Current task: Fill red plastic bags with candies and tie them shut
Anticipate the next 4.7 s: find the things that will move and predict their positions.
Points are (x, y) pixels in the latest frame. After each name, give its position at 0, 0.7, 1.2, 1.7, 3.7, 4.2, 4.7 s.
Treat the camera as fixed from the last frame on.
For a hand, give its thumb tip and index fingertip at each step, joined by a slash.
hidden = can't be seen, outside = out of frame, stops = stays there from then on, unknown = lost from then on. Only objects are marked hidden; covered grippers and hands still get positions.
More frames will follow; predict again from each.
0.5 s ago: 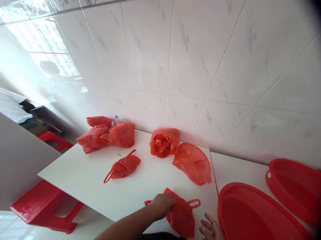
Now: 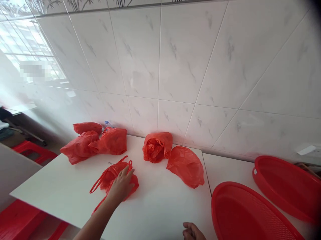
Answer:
red plastic bag with handles: (186, 166) (186, 166) (190, 167) (187, 193) (184, 217) (184, 218) (181, 215)
left hand: (131, 183)/(135, 172) (163, 164)/(164, 160) (179, 163)/(179, 165) (174, 173)/(168, 167) (165, 203)/(164, 184) (158, 204)/(164, 190) (162, 192)/(166, 197)

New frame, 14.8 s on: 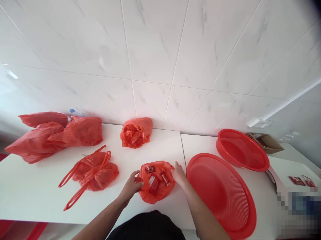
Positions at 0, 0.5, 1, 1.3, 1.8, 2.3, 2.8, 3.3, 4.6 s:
red plastic bag with handles: (156, 181) (159, 175) (155, 178) (154, 180) (146, 202) (152, 198) (153, 199) (154, 199) (155, 193)
red and white candy packets: (153, 183) (150, 178) (147, 175) hidden hidden hidden hidden hidden hidden
left hand: (144, 182)/(140, 173) (140, 164)/(140, 162) (133, 169)/(136, 162) (129, 166)/(130, 153) (148, 181)/(152, 173) (149, 184)/(150, 188) (149, 184)/(150, 186) (131, 199)/(136, 182) (138, 183)/(140, 191)
right hand: (173, 170)/(174, 163) (184, 170)/(185, 174) (184, 179)/(189, 185) (190, 172)/(192, 180) (148, 183)/(147, 192) (159, 175)/(150, 177) (158, 183)/(152, 179) (168, 193)/(177, 177) (171, 177)/(170, 180)

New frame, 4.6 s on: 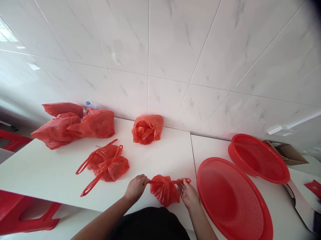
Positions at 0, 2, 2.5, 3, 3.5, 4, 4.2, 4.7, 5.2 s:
red plastic bag with handles: (165, 190) (106, 156) stops
empty translucent red plastic bag: hidden hidden (140, 134) (162, 166) (165, 188) (167, 174) (164, 172) (168, 168) (174, 166)
left hand: (149, 179)/(150, 187) (104, 157)/(105, 146) (149, 143)/(148, 140) (153, 192)/(162, 176) (160, 173)/(163, 172) (163, 173)/(165, 168) (151, 166)/(152, 164) (147, 157)/(151, 152) (154, 174)/(155, 173)

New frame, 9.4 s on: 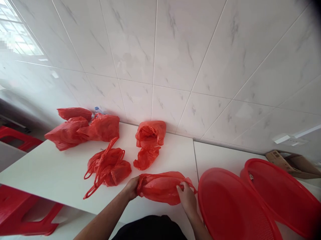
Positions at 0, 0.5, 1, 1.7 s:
left hand: (145, 178)/(145, 179) (159, 184)/(163, 181) (160, 202)/(163, 195) (152, 172)/(154, 171)
right hand: (179, 186)/(179, 184) (179, 179)/(181, 173) unknown

